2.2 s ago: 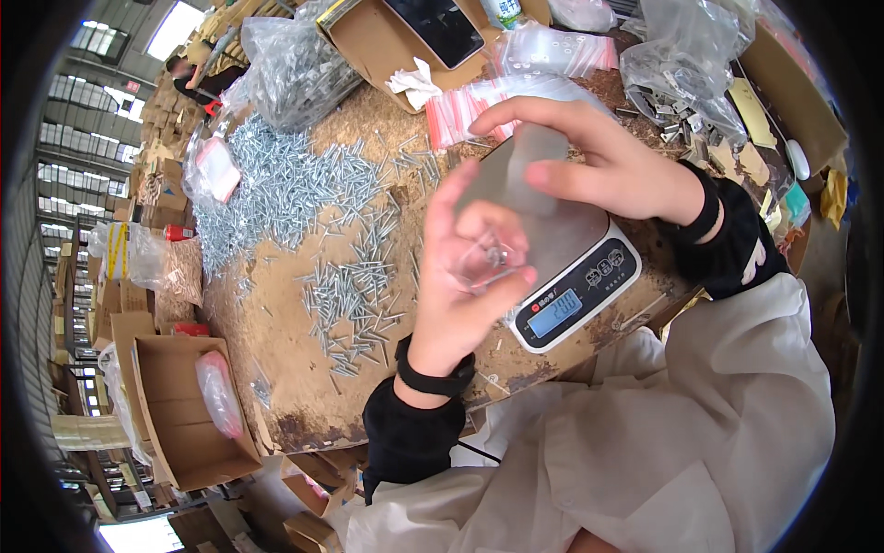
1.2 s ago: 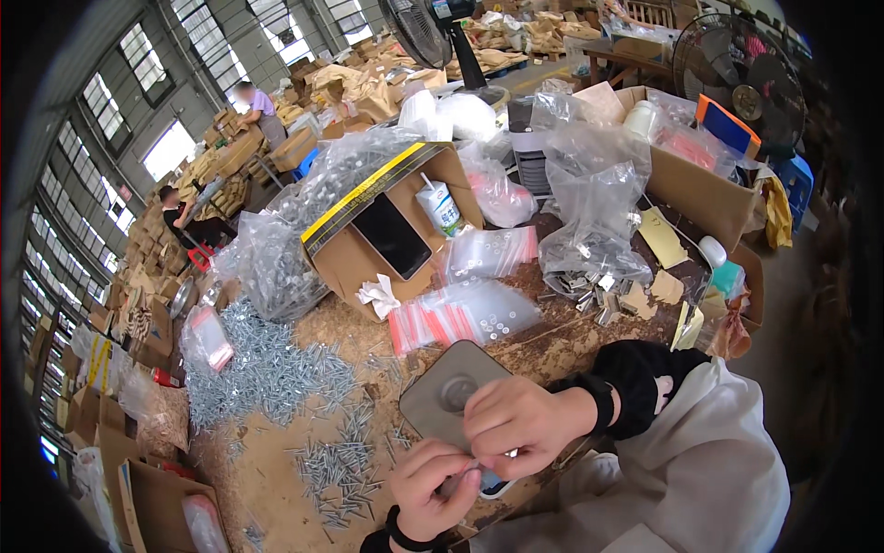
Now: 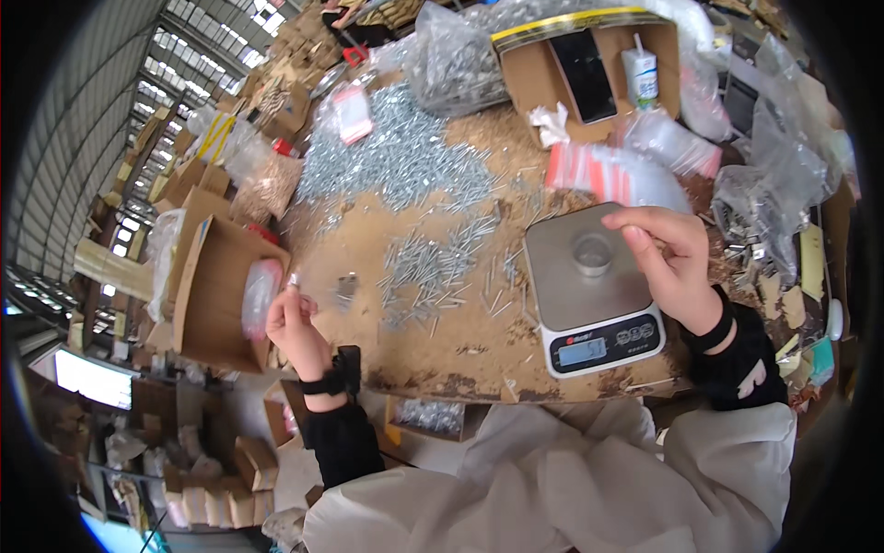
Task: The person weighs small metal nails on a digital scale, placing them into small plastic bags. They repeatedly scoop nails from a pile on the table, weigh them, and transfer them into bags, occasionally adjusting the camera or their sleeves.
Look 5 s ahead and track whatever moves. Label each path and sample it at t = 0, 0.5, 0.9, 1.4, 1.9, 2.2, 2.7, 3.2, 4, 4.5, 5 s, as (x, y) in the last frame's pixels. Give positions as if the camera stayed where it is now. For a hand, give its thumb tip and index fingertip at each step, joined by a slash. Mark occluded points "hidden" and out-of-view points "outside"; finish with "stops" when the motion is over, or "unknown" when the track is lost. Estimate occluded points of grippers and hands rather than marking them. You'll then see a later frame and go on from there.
small clear zip bag: (336, 288) (308, 328) stops
left hand: (288, 289)/(298, 296) (367, 222)/(361, 203) (723, 408)/(725, 364) (744, 455)/(773, 416) (701, 503)/(750, 475) (690, 523)/(747, 509) (368, 172)/(365, 156) (418, 145)/(395, 137) (424, 184)/(410, 169) (449, 226)/(435, 204) (444, 234)/(440, 219)
right hand: (624, 230)/(610, 221) (610, 255)/(603, 254) (607, 289)/(605, 276) (589, 277)/(587, 274) (587, 283)/(589, 283) (589, 283)/(590, 282) (602, 267)/(596, 261) (602, 285)/(596, 276) (594, 286)/(598, 282) (609, 254)/(606, 252) (615, 289)/(594, 206)

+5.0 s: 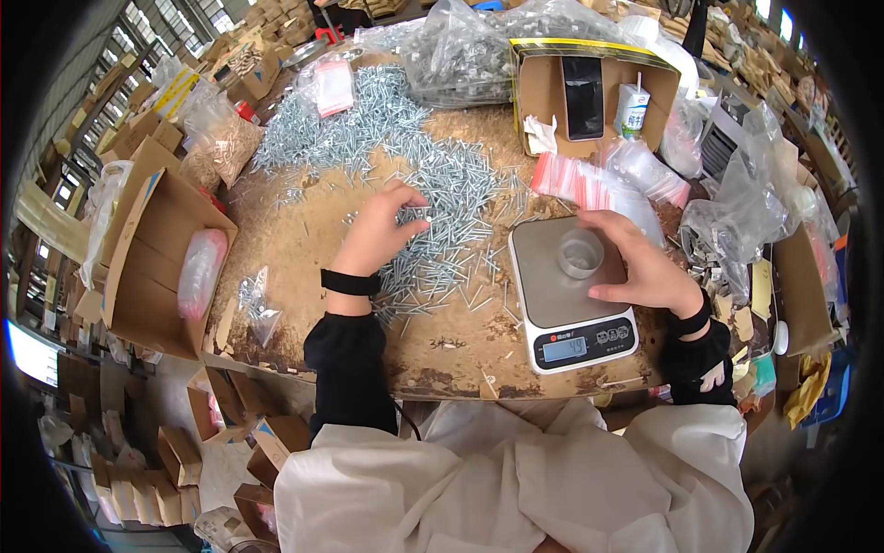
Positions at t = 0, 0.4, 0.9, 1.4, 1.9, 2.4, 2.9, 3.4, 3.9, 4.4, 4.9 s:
small clear plastic cup: (580, 253) (578, 260) (576, 267) (575, 270) (574, 276) (565, 277) stops
handful of silver nails: hidden (397, 195) (403, 219) (412, 210) (568, 267) (564, 274) stops
left hand: (424, 222)/(422, 206) (417, 202)/(409, 188) (422, 227)/(412, 210) (429, 217)/(427, 207) (581, 276)/(584, 257) (456, 197)/(444, 180) (439, 222)/(418, 202) (431, 222)/(425, 210) (418, 228)/(423, 213) (426, 217)/(423, 206) (485, 198)/(481, 192)
right hand: (594, 294)/(585, 216) (583, 289)/(572, 225) (580, 294)/(568, 236) (578, 299)/(567, 237) (568, 297)/(582, 199) (610, 272)/(605, 223) (629, 269)/(635, 253) (634, 238)/(634, 231) (628, 271)/(631, 257) (626, 300)/(631, 285) (628, 280)/(636, 272)

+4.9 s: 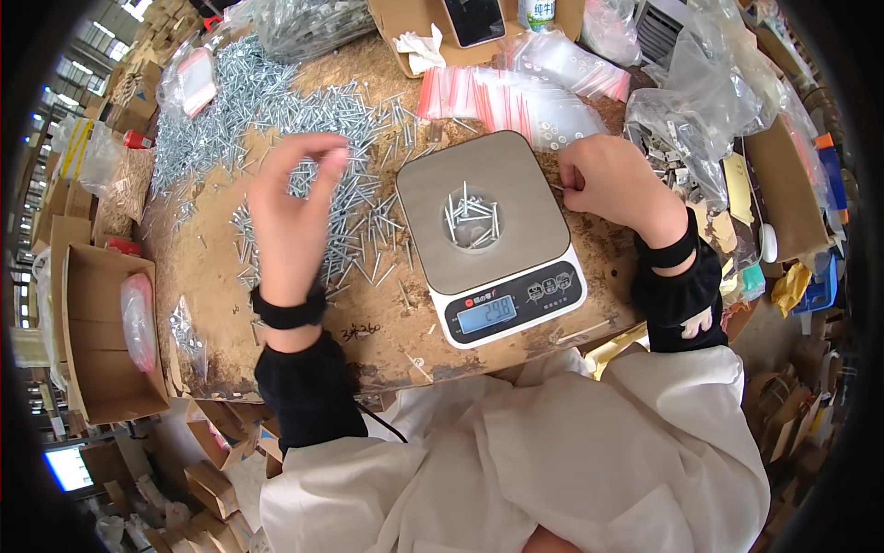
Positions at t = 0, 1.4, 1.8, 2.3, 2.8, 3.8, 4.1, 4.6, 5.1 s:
small clear zip bag: hidden (582, 130) (450, 194) (380, 177) (397, 163) (392, 162) (396, 160) (393, 158) (406, 211)
bunch of small metal clips: hidden hidden hidden hidden (677, 202) (677, 208) (671, 205) (601, 212) (473, 217)
left hand: (345, 152)/(339, 146) (321, 178)/(309, 169) (462, 232)/(444, 210) (308, 166)/(336, 189) (340, 158)/(354, 193) (338, 158)/(352, 178) (341, 155)/(355, 175) (346, 155)/(346, 177) (359, 202)/(364, 227)
right hand: (571, 198)/(579, 186) (577, 136)/(577, 123) (495, 213)/(499, 201) (688, 198)/(683, 186) (680, 214)/(677, 202) (670, 211)/(670, 204) (666, 213)/(668, 204) (614, 232)/(622, 220) (489, 214)/(466, 142)

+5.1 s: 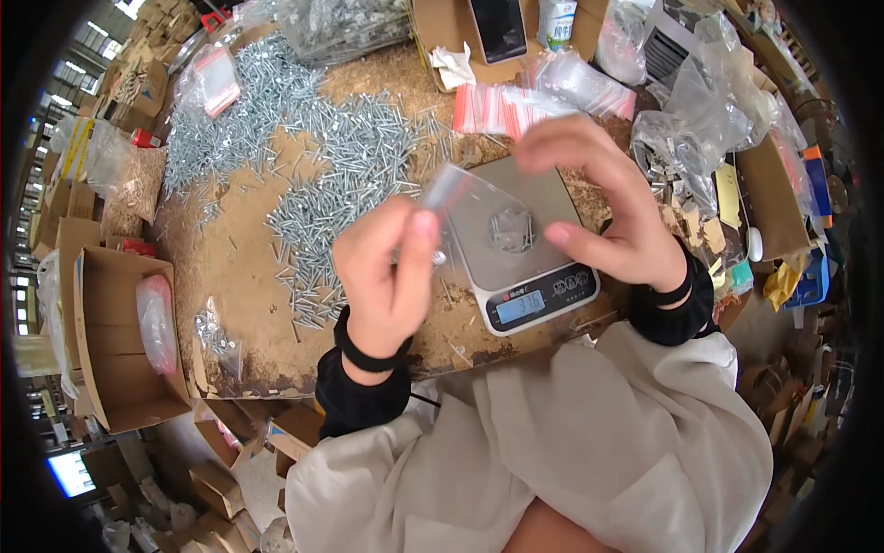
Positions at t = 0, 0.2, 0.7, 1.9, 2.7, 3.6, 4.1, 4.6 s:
small clear plastic cup: (512, 229) (512, 229) (512, 229) (512, 229) (512, 228) (496, 305) (522, 207) (526, 192)
small clear zip bag: (472, 221) (526, 284) (527, 289) (510, 345) (471, 309) (478, 317) (472, 315) (465, 328)
handful of silver nails: (512, 231) (512, 231) (512, 231) (512, 231) (509, 229) (469, 306) (469, 313) (460, 328)
bunch of small metal clips: (511, 223) (511, 223) (511, 223) (511, 223) (510, 224) (458, 315) (458, 316) (456, 331)
left hand: (436, 214)/(432, 233) (509, 274)/(486, 263) (480, 268)/(473, 250) (481, 301)/(468, 320) (480, 306)/(477, 275) (503, 331)/(491, 288) (496, 321)/(485, 295) (491, 335)/(496, 295)
right hand: (544, 228)/(533, 175) (513, 257)/(510, 237) (507, 303)/(544, 277) (526, 344)/(524, 345) (521, 262)/(498, 167) (483, 364)/(443, 232) (525, 248)/(506, 184) (494, 329)/(503, 317)

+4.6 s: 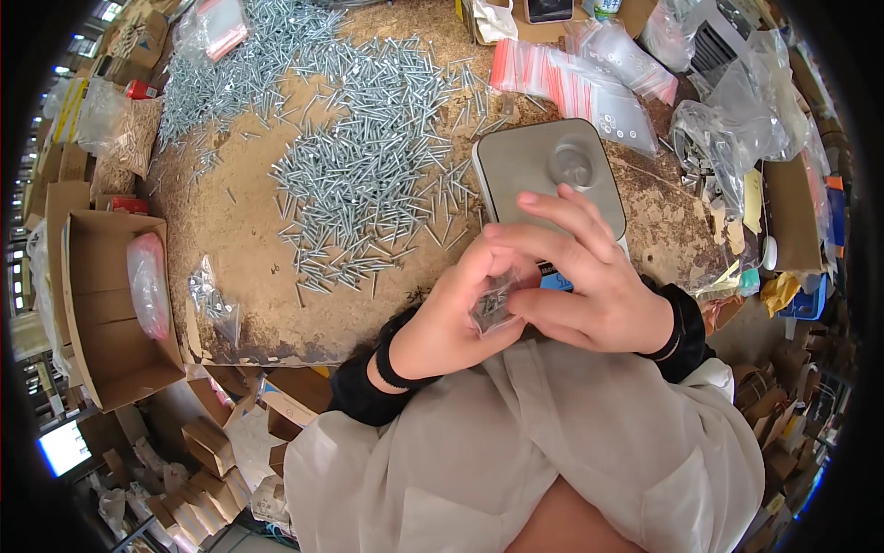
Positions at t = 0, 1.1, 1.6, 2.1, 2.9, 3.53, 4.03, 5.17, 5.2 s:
small clear plastic cup: (570, 166) (570, 166) (570, 166) (570, 166) (570, 166) (575, 166) (576, 161) (521, 231) (522, 238)
small clear zip bag: (493, 304) (510, 345) (232, 324) (223, 321) stops
handful of silver nails: (492, 306) hidden (245, 321) (221, 320) stops
handful of silver nails: hidden hidden hidden hidden hidden hidden (361, 191) (474, 223) (493, 231)
left hand: (524, 316)/(537, 274) (498, 358)/(495, 356) (181, 341)/(189, 341) (332, 214)/(323, 186) (367, 191)/(364, 157) (360, 196)/(358, 161) (370, 209)/(367, 182) (460, 219)/(471, 197) (485, 233)/(500, 211)
right hand: (531, 311)/(542, 300) (515, 349)/(530, 344) (549, 335)/(576, 320) (588, 236)/(592, 205) (593, 204)/(592, 192) (569, 212)/(574, 128) (564, 194)/(572, 122) (520, 265)/(509, 184) (514, 270)/(500, 190)

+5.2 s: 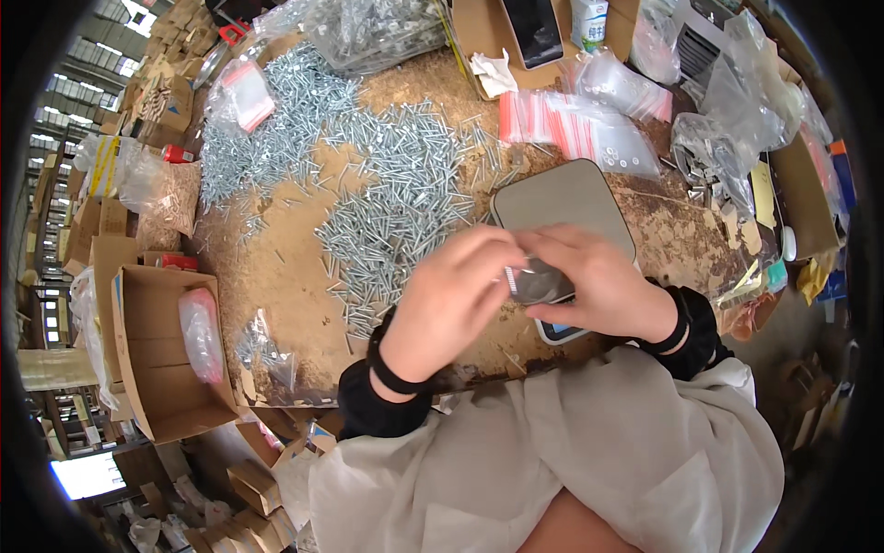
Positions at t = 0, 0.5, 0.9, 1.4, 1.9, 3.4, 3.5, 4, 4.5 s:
small clear plastic cup: (540, 278) (573, 238) (576, 231) stops
handful of silver nails: (511, 276) (568, 236) (576, 231) stops
left hand: (506, 278)/(515, 259) (445, 225)/(431, 202) (445, 222)/(433, 203) (666, 353)/(647, 260) (634, 305)/(617, 264) (662, 336)/(692, 313) (673, 335)/(702, 318) (674, 351)/(700, 334) (628, 397)/(641, 388)
right hand: (536, 307)/(516, 239) (575, 267)/(561, 204) (597, 254)/(588, 194) (638, 223)/(625, 210) (545, 251)/(538, 232) (420, 292)/(428, 277) (406, 298)/(415, 283) (399, 303)/(398, 290) (393, 324)/(393, 308)

